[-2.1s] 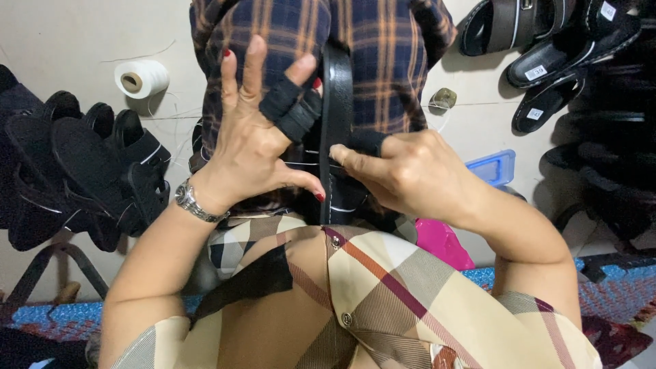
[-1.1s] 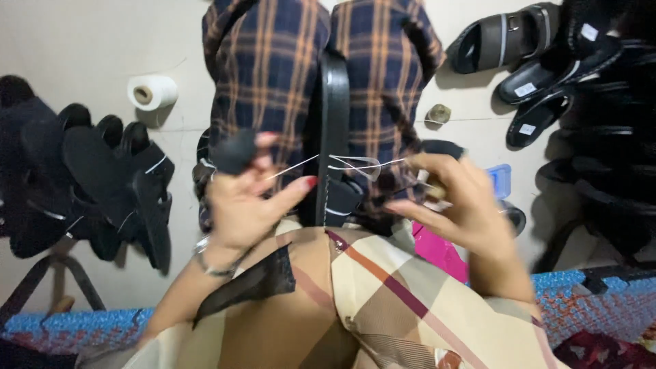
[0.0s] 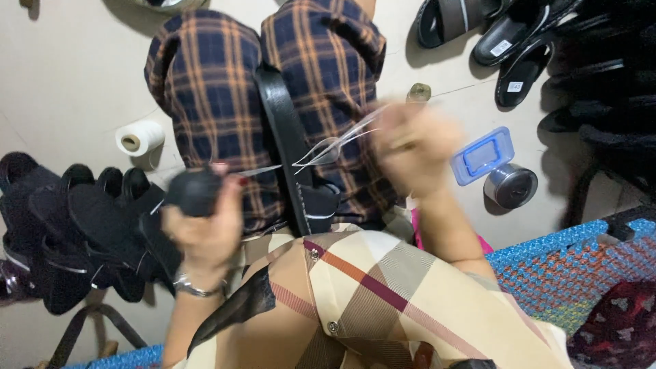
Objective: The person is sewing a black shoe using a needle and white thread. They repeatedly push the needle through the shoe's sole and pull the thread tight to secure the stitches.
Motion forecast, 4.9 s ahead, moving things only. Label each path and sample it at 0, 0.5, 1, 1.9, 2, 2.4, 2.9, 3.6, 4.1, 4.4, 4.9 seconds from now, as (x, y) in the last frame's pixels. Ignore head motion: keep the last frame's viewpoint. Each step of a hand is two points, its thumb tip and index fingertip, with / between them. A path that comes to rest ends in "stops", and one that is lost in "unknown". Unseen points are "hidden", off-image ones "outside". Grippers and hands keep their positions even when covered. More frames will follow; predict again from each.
wooden-handled sewing awl needle: (400, 146) (357, 172) (372, 102) (333, 152) (329, 150) (344, 152) (331, 152) (384, 131) (376, 155) (337, 169) (357, 156)
white sewing thread: (305, 162) (303, 165) (301, 169) (296, 166) (296, 166) (294, 164) (290, 170) (300, 160) (310, 163) (305, 161) (308, 154)
left hand: (226, 179)/(198, 177) (273, 218)/(249, 226) (288, 225)/(251, 245) (306, 206)/(274, 103) (306, 203)/(272, 101) (236, 209)/(232, 170) (308, 189)/(278, 174) (322, 192)/(259, 135) (328, 191)/(275, 136) (266, 171)/(237, 152) (274, 185)/(240, 195)
right hand: (386, 119)/(388, 132) (335, 181)/(332, 168) (338, 100)/(350, 105) (342, 163)/(308, 149) (334, 162)/(302, 149) (464, 167)/(455, 160) (340, 166)/(312, 154) (349, 169)/(354, 160) (363, 178)/(348, 177) (351, 161)/(351, 155) (355, 158)/(330, 128)

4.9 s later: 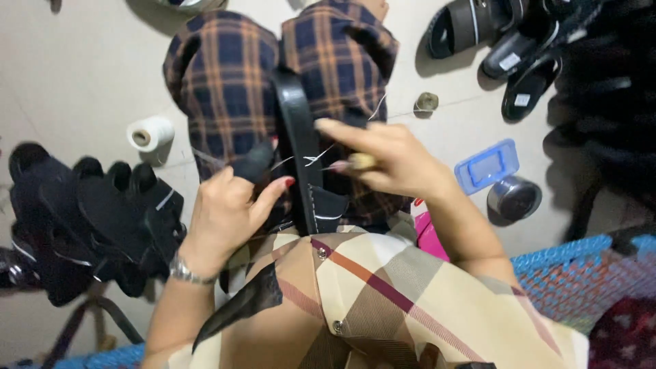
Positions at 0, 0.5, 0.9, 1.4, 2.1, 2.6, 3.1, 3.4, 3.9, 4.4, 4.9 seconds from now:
wooden-handled sewing awl needle: (357, 162) (387, 67) (395, 125) (346, 145) (353, 144) (356, 158) (363, 150) (353, 168) (625, 52) (364, 152) (380, 95)
left hand: (276, 189)/(243, 199) (268, 203)/(235, 225) (148, 174)/(118, 181) (307, 200)/(272, 93) (252, 203)/(266, 182) (319, 187)/(289, 167) (313, 191)/(266, 135) (289, 188)/(258, 146) (108, 180)/(83, 193) (284, 216)/(289, 197) (283, 224)/(258, 245)
right hand: (355, 164)/(331, 134) (349, 70)/(358, 86) (384, 128)/(368, 112) (353, 152)/(312, 141) (406, 98)/(401, 104) (358, 171)/(323, 155) (328, 182)/(328, 174) (361, 160)/(351, 147) (605, 64)/(645, 25) (339, 174)/(338, 167) (345, 91)/(355, 99)

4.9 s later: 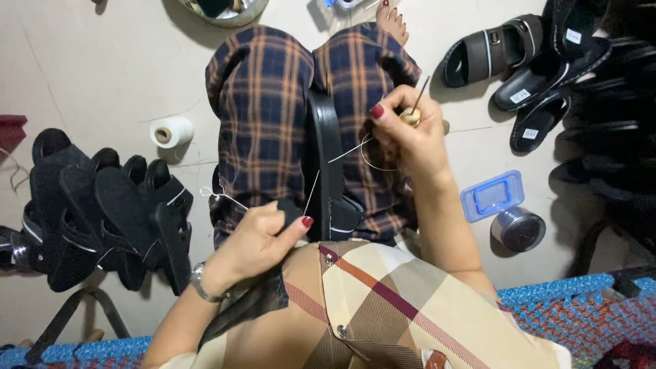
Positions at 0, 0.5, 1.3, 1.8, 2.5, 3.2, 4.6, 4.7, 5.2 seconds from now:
black sandal with partly stitched sole: (328, 166) (328, 166) (328, 166) (328, 166) (328, 166) (328, 166) (311, 133) (309, 146) (298, 151)
wooden-handled sewing awl needle: (412, 113) (373, 149) (353, 150) (351, 150) (397, 146) (559, 114) (339, 127) (329, 139) (314, 142)
white sewing thread: (331, 161) (326, 161) (317, 161) (318, 157) (338, 153) (332, 152) (268, 185) stops
right hand: (380, 106)/(388, 114) (372, 161)/(346, 142) (352, 154)/(350, 139) (355, 160)/(339, 148) (368, 171)/(378, 148) (536, 80)/(547, 74) (314, 115)/(320, 55) (314, 118)/(324, 68) (298, 135)/(304, 86)

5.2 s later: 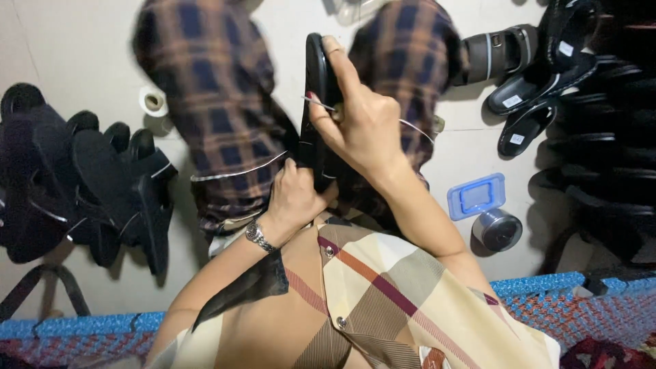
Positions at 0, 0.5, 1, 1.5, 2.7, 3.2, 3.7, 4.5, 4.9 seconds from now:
black sandal with partly stitched sole: (318, 117) (351, 107) stops
wooden-handled sewing awl needle: (334, 110) (387, 115) (386, 113) (368, 112) (402, 142) (434, 150) (439, 126) (448, 80) (461, 114)
white sewing thread: (272, 162) (294, 144) (322, 120) (323, 120) (348, 123) (361, 125) (341, 141) (353, 117) (336, 147)
right hand: (319, 100)/(335, 46) (390, 124)/(375, 104) (384, 120)/(357, 102) (364, 123)/(358, 103) (393, 127)/(392, 115) (429, 138)/(416, 130) unknown

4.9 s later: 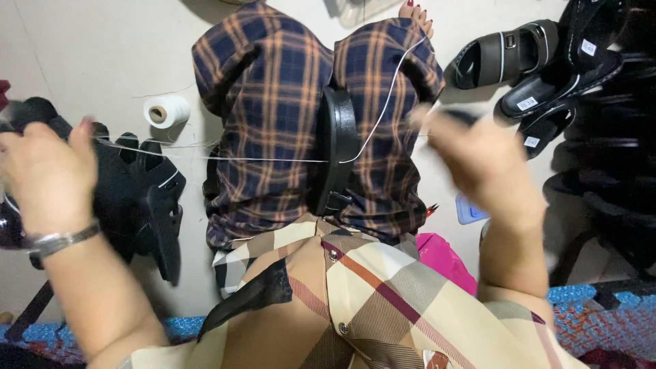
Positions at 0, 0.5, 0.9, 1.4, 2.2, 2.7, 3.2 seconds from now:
wooden-handled sewing awl needle: (461, 146) (393, 156) (371, 156) (375, 154) (416, 175) (486, 157) (544, 146)
white sewing thread: (336, 161) (339, 157) (325, 158) (331, 153) (356, 155) (346, 154) (350, 152)
left hand: (113, 114)/(91, 146) (341, 179)/(329, 92) (317, 163)/(279, 129) (339, 180)/(310, 158) (333, 175)/(306, 131) (212, 140)/(170, 131) (319, 188)/(286, 184)
right hand: (442, 132)/(425, 111) (395, 156)/(359, 144) (367, 163)/(364, 142) (380, 163)/(363, 152) (417, 152)/(396, 139) (467, 130)/(465, 109) (530, 140)/(523, 94)

